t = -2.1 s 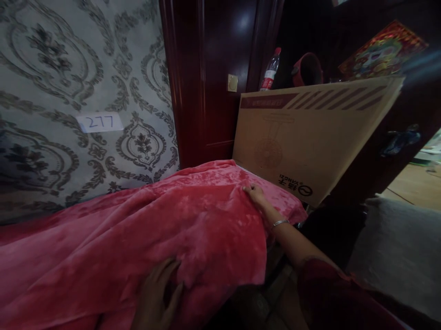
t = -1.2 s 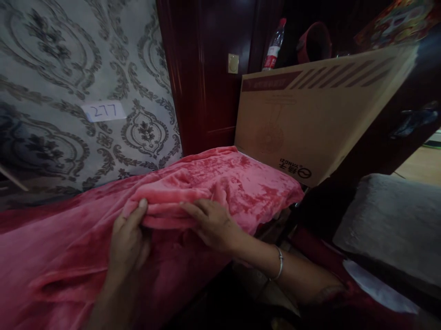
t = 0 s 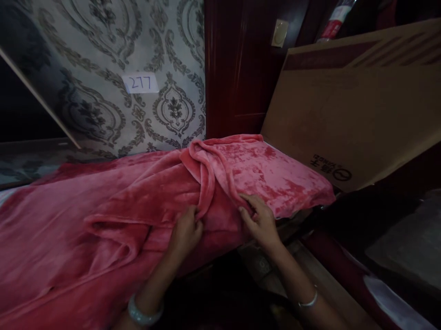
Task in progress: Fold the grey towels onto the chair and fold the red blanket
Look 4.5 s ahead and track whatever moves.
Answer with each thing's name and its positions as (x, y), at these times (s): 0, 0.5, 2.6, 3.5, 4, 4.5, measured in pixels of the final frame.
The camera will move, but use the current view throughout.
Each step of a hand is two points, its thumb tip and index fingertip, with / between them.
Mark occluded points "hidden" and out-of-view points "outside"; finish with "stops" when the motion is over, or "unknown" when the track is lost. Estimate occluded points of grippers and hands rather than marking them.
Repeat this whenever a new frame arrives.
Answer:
red fleece blanket: (169, 206) (167, 207) (248, 169) (256, 166) (326, 103) (251, 164)
left hand: (200, 221)/(202, 217) (211, 211)/(211, 205) (261, 103)/(260, 99) (253, 114)/(254, 111) unknown
right hand: (240, 208)/(234, 198) (214, 217)/(209, 201) (330, 166)/(329, 166) (319, 159)/(317, 157) (330, 78)/(337, 58) (314, 156)/(313, 154)

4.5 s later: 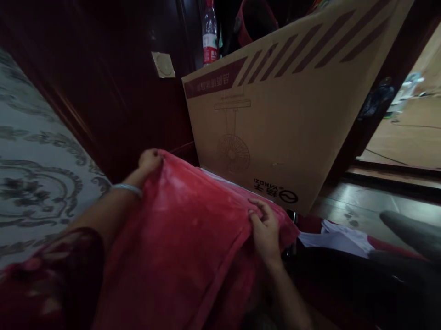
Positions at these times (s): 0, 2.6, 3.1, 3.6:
red fleece blanket: (176, 252) outside outside outside
left hand: (162, 155)/(162, 155) outside unknown
right hand: (251, 209)/(250, 201) (255, 206)/(259, 202) (259, 211)/(255, 195) (204, 208)/(199, 200)

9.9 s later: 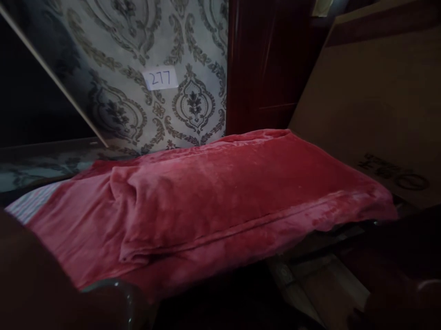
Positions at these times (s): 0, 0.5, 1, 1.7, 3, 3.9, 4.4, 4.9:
red fleece blanket: (196, 202) (196, 202) (196, 202) (196, 202) (196, 202) (196, 202) (196, 202) (237, 159)

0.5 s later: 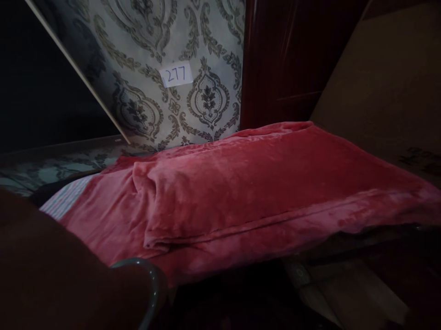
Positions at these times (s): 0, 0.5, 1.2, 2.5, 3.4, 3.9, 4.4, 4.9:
red fleece blanket: (210, 194) (210, 194) (210, 194) (210, 194) (210, 194) (210, 194) (254, 153) (264, 153)

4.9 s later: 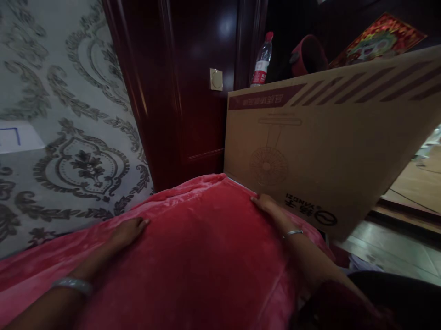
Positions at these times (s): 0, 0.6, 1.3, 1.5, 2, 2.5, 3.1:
red fleece blanket: (165, 261) (177, 243) (177, 251) (176, 253) (154, 271) (152, 295) (170, 277)
left hand: (147, 220)/(145, 229) (146, 219)/(143, 222) (158, 209)/(154, 212) (162, 208)/(157, 210) outside/(241, 299) (253, 280)/(255, 266) (260, 267)/(262, 270)
right hand: (251, 198)/(256, 201) (231, 183)/(234, 182) unknown

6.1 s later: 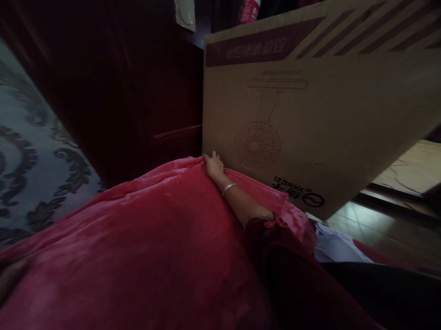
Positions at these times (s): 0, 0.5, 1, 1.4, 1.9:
red fleece blanket: (145, 257) (133, 270) outside stops
right hand: (207, 162)/(202, 155) (185, 174)/(181, 177) (189, 188)/(191, 177) (221, 225)/(219, 211) (241, 252)/(234, 233)

